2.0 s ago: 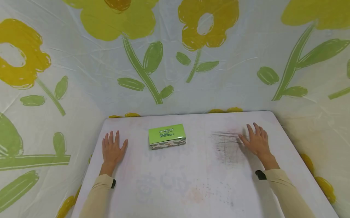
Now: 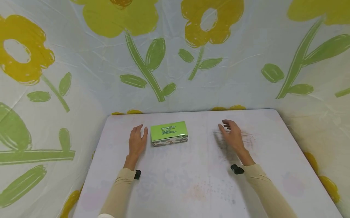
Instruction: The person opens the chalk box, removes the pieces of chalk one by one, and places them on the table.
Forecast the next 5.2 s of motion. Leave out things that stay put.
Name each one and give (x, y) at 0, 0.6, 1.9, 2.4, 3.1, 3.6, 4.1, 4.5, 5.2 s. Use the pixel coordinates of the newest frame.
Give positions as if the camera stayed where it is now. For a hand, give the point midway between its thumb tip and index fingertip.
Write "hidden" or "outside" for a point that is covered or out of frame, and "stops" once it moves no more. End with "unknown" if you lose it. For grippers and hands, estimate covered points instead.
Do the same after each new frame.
green cardboard chalk box: (169, 134) (169, 134) (185, 134) (189, 136) (194, 138) stops
left hand: (150, 127) (157, 128) (177, 134) (180, 136) (185, 137) stops
right hand: (227, 123) (218, 124) (203, 131) (207, 134) (212, 136) (211, 137) (209, 137) (209, 136) (213, 127)

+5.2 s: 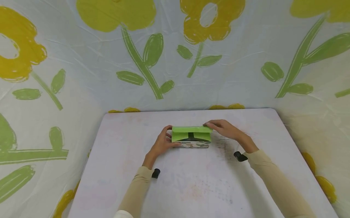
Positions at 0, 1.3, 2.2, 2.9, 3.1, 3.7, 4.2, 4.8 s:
left hand: (182, 135) (182, 135) (182, 135) (183, 136) (183, 137) (179, 136) (176, 138) (175, 142)
right hand: (212, 126) (213, 120) (214, 123) (211, 133) (210, 135) (217, 134) (223, 137) (220, 140)

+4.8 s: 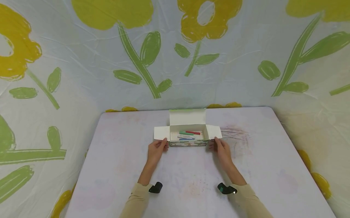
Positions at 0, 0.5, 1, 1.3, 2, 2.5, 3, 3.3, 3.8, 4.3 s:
white chalk stick: (186, 136) (186, 136) (186, 136) (186, 136) (186, 136) (186, 136) (184, 136) (184, 136) (190, 130) (202, 120)
left hand: (173, 141) (175, 142) (177, 143) (182, 142) stops
right hand: (218, 139) (215, 141) (217, 140) (213, 139) (198, 131) (194, 135) (194, 137) (194, 138) (198, 134) (209, 123)

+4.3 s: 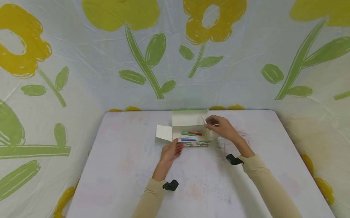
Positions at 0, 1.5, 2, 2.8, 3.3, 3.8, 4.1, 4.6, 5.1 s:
white chalk stick: (205, 121) (231, 131) (230, 134) stops
right hand: (211, 124) (236, 132) (237, 135) (233, 120) (221, 118) (204, 125) (198, 131) (193, 136) (193, 138)

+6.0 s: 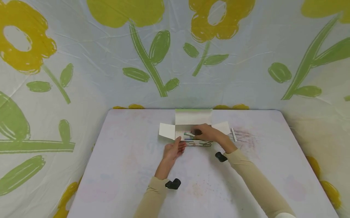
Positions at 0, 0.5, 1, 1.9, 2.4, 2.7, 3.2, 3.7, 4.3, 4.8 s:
white chalk stick: (190, 134) (199, 126) (212, 116) (235, 120) (240, 129) (239, 134) stops
right hand: (199, 136) (207, 128) (219, 120) (242, 121) (246, 131) (246, 135) (247, 129) (240, 119) (220, 120) (204, 130)

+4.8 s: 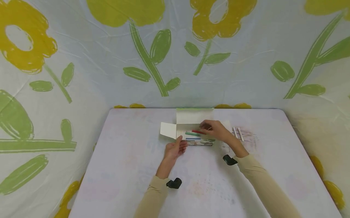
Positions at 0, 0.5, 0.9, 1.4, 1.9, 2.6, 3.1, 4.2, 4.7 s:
blue chalk stick: (193, 139) (193, 139) (191, 138) (192, 134) (199, 130) (215, 119) (229, 117) (247, 130) (245, 134)
right hand: (206, 130) (200, 137) (200, 137) (200, 135) (206, 132) (221, 122) (235, 119) (253, 132) (252, 134)

